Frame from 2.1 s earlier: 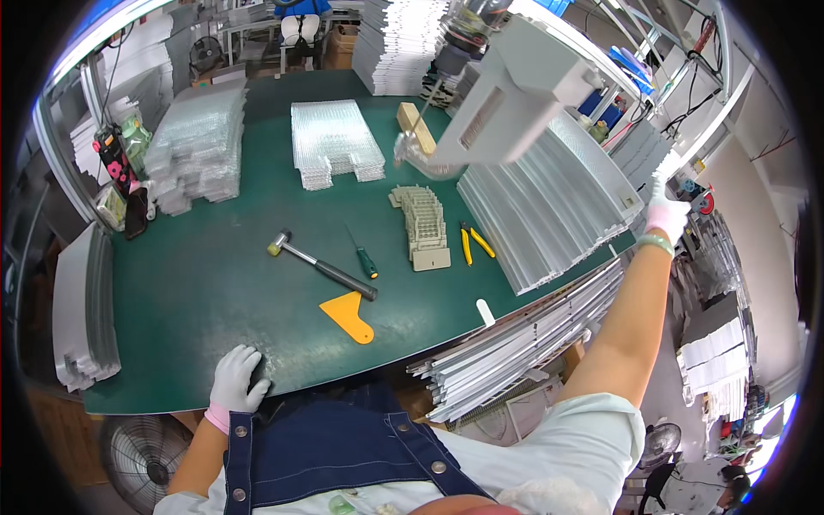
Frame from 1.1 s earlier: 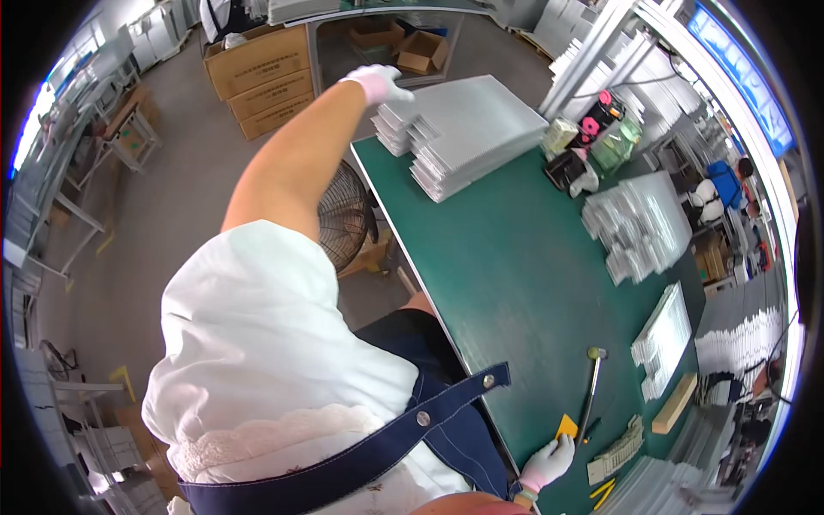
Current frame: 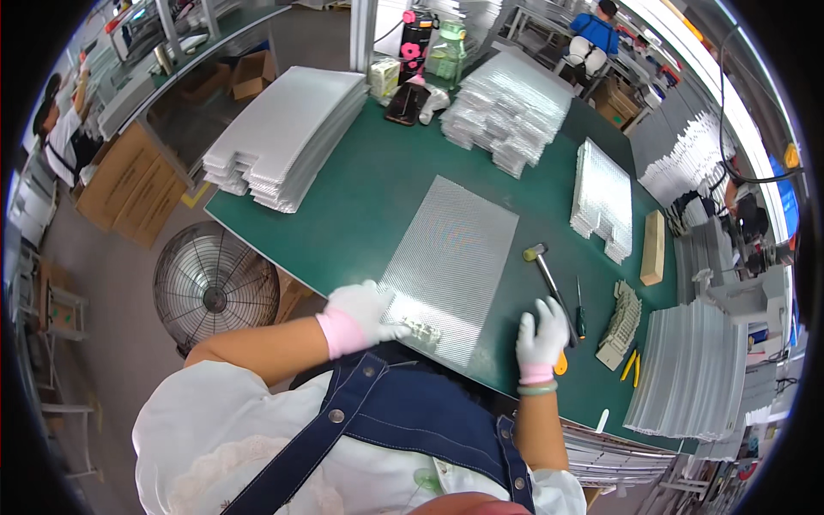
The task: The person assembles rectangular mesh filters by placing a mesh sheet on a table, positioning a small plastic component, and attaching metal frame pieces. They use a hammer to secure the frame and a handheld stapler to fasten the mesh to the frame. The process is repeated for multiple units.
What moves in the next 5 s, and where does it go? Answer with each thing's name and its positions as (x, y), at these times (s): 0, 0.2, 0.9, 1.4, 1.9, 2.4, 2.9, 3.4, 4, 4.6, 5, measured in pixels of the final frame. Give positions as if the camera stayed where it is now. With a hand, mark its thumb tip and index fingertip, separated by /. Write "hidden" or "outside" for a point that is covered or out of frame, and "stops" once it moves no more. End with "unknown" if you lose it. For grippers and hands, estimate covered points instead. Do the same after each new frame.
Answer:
silver notched expanded mesh sheet: (518, 90) (518, 90) (532, 85) (539, 86) (562, 96) (462, 281) (455, 279) (459, 271) (479, 234) stops
silver notched expanded mesh sheet: (606, 193) (606, 193) (606, 193) (606, 193) (606, 193) (606, 193) (606, 193) (606, 193) (606, 188) (656, 158) (537, 218)
left hand: (404, 328)/(384, 302) (445, 264)/(422, 240) (516, 59)/(504, 53) (520, 48)/(516, 52) (502, 58)/(507, 58) (421, 299)/(405, 272) (416, 301)/(397, 279) (414, 302)/(422, 270) (418, 302)/(432, 272) (422, 299)/(433, 271) (521, 285)/(525, 238)
right hand: (526, 318)/(540, 303) (471, 330)/(488, 304) (558, 99)/(573, 96) (576, 104)/(586, 105) (606, 139)/(615, 130) (482, 335)/(509, 328) (479, 329)/(505, 320) (477, 333)/(496, 313) (591, 199)/(603, 211) (671, 191)/(683, 213) (519, 362)/(565, 314)

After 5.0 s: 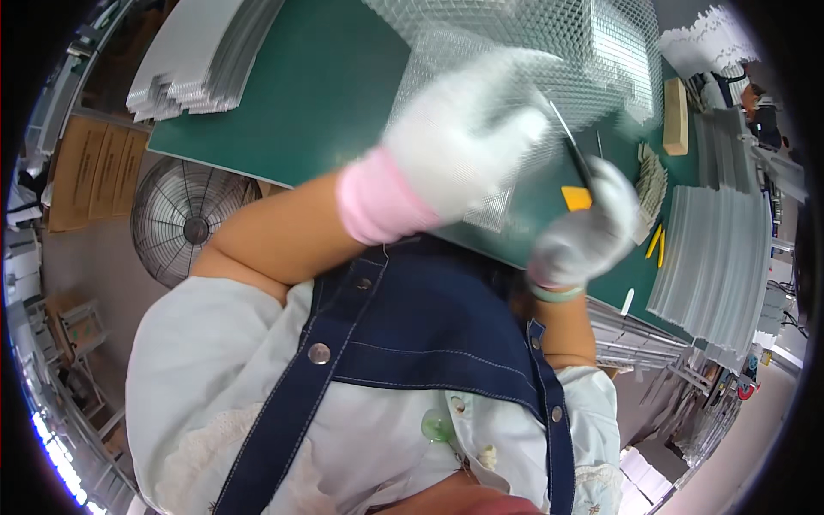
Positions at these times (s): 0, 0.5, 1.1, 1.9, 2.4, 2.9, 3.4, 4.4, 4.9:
silver notched expanded mesh sheet: (554, 45) (477, 122) (461, 122) (465, 123) (464, 121) (453, 151) (447, 158) (455, 142) (451, 141)
gray-green plastic latch: (635, 229) (635, 229) (635, 229) (635, 229) (635, 229) (618, 274) (431, 248) (422, 240) (424, 238)
left hand: (547, 132)/(543, 67) (424, 151)/(384, 110) (416, 144)/(381, 127) (414, 166)/(391, 138) (412, 226)/(401, 196) (384, 240)/(373, 245) (396, 220)/(404, 222) (401, 234)/(404, 237) (403, 230)/(402, 238)
right hand: (549, 243)/(606, 178) (501, 173)/(542, 156) (492, 167)/(528, 155) (482, 181)/(510, 173) (535, 196)/(535, 188) (615, 266)/(623, 263) (443, 258)/(434, 242) (464, 234)/(443, 227) (463, 237)/(448, 230)

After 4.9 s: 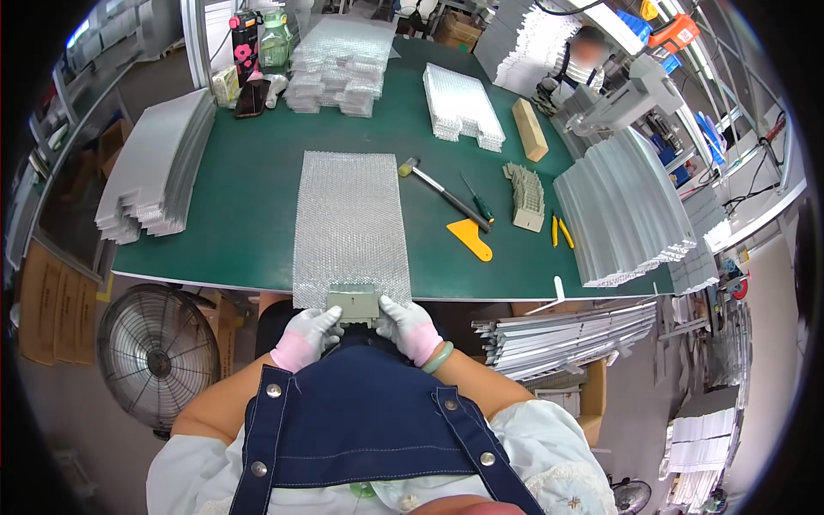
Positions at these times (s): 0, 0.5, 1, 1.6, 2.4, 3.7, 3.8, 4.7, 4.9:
gray-green plastic latch: (353, 306) (359, 305) (360, 299) (362, 303) (363, 302) (359, 297) (359, 297) (378, 310) (377, 309)
left hand: (334, 306)/(337, 317) (353, 271)/(365, 239) (356, 283)/(368, 243) (357, 286)/(368, 244) (358, 285)/(368, 243) (353, 281)/(364, 242) (357, 279)/(367, 240) (387, 287)/(383, 249) (392, 291)/(384, 249)
right hand: (385, 296)/(372, 299) (357, 314)/(346, 322) (362, 301)/(347, 313) (364, 306)/(351, 314) (363, 306)/(352, 312) (458, 320)/(448, 333) (396, 337)/(392, 350) (392, 306)/(380, 308) (392, 307)/(377, 310)

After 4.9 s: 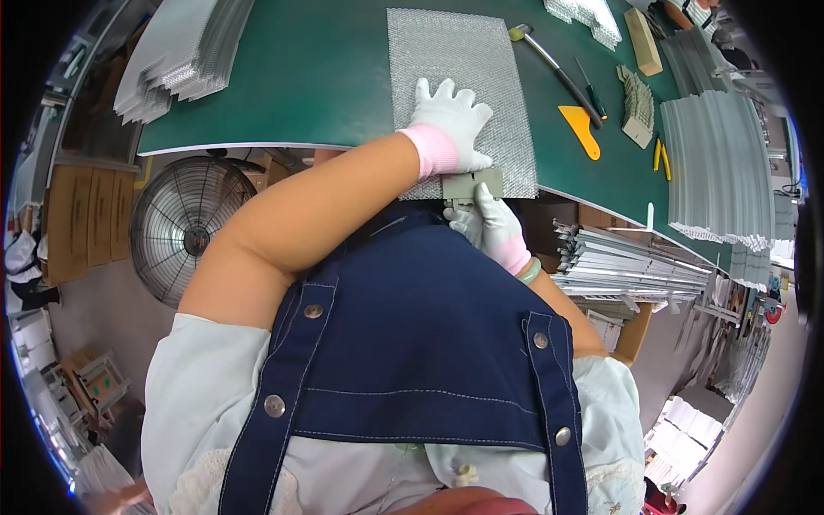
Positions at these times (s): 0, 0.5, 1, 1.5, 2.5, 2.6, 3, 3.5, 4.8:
gray-green plastic latch: (471, 184) (469, 193) (473, 192) (427, 176) stops
bendable aluminum frame strip: hidden hidden hidden hidden hidden hidden (575, 234) (585, 285) (399, 238)
left hand: (487, 165)/(481, 115) (484, 162)/(492, 127) (485, 161)/(494, 128) (392, 190)/(364, 209) (380, 148)/(386, 96) (391, 141)/(398, 90) (554, 256)/(583, 208) (333, 27)/(361, 74) (374, 185)/(372, 189)
right hand: (484, 184)/(462, 184) (479, 193)/(458, 192) (482, 190)/(461, 189) (553, 207)/(533, 213) (583, 282)/(580, 293) (575, 289)/(574, 297) (581, 224)/(555, 215) (683, 276)/(687, 265) (492, 189)/(516, 160)

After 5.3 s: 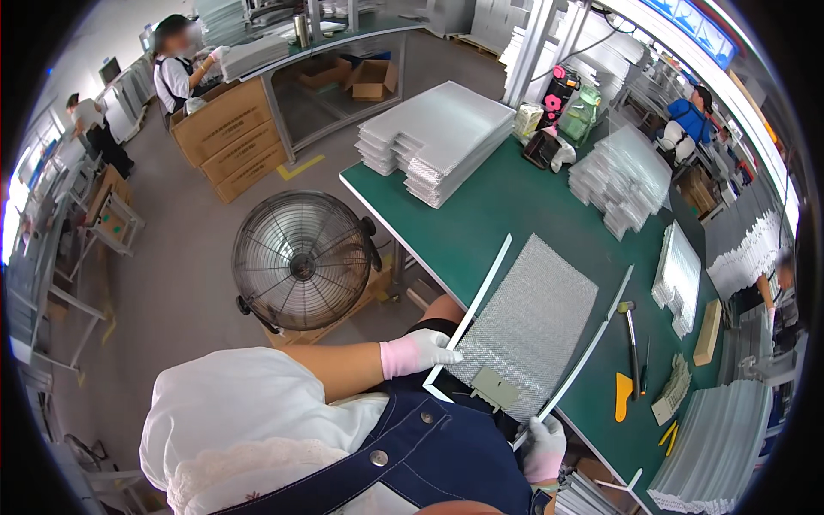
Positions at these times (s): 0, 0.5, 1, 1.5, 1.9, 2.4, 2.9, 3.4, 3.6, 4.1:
silver notched expanded mesh sheet: (530, 324) (530, 324) (533, 317) (532, 328) (526, 332) (526, 341) stops
bendable aluminum frame strip: (444, 397) (457, 384) (479, 401) (475, 400) (476, 402) (478, 400) stops
left hand: (465, 359)/(456, 361) (465, 359)/(463, 356) (467, 358)/(465, 359) (471, 340)/(476, 336) (476, 339)/(477, 338) (483, 350)/(486, 349) (485, 346)/(485, 347) (478, 355)/(475, 357) (478, 352)/(479, 355) (479, 367)/(480, 366)
right hand: (534, 420)/(536, 416) (532, 416)/(530, 421) (522, 409)/(529, 400) (536, 402)/(536, 397) (533, 405)/(532, 400) (536, 400)/(535, 394) (534, 401)/(526, 396) (535, 403)/(533, 405) stops

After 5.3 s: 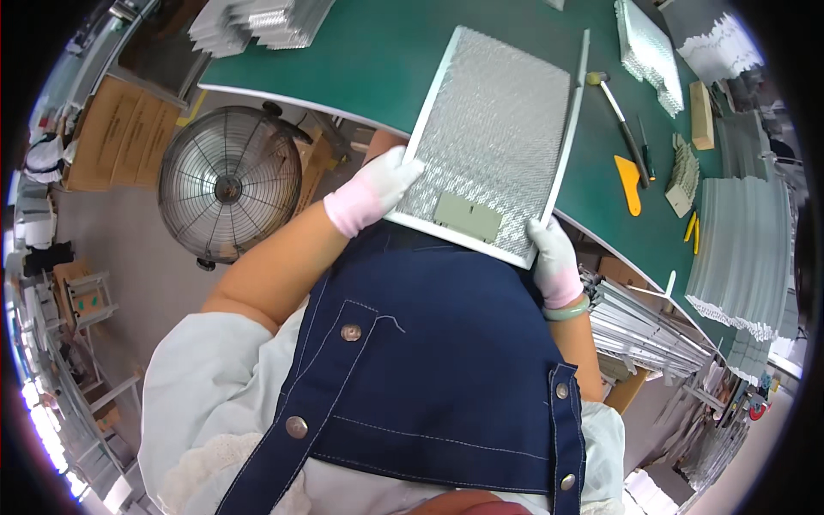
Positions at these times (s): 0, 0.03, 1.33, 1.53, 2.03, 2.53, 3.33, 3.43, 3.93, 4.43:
silver notched expanded mesh sheet: (491, 139) (489, 141) (547, 103) (557, 97) (602, 56) (542, 205) (512, 241) (515, 235) (527, 219) (671, 74)
gray-green plastic latch: (467, 216) (466, 219) (495, 245) (523, 248) (509, 214) (622, 327) (628, 325) (628, 321) (617, 337) (559, 129)
bendable aluminum frame strip: (457, 238) (457, 240) (488, 268) (518, 269) (503, 233) (622, 348) (628, 350) (631, 342) (614, 362) (548, 135)
left hand: (428, 165)/(432, 162) (426, 169)/(434, 165) (456, 87)/(461, 81) (471, 98)/(470, 93) outside (403, 283)/(425, 262) (528, 130)/(511, 113) (530, 128)/(509, 112) (464, 119)/(496, 41) (621, 28)/(615, 10)
right hand: (534, 216)/(521, 206) (532, 219)/(518, 208) (622, 176)/(603, 166) (647, 164)/(626, 171) (646, 166)/(632, 151) (627, 199)/(637, 204) (612, 196)/(622, 199) (612, 189)/(617, 191) (623, 197)/(628, 205) (661, 151)/(660, 138)

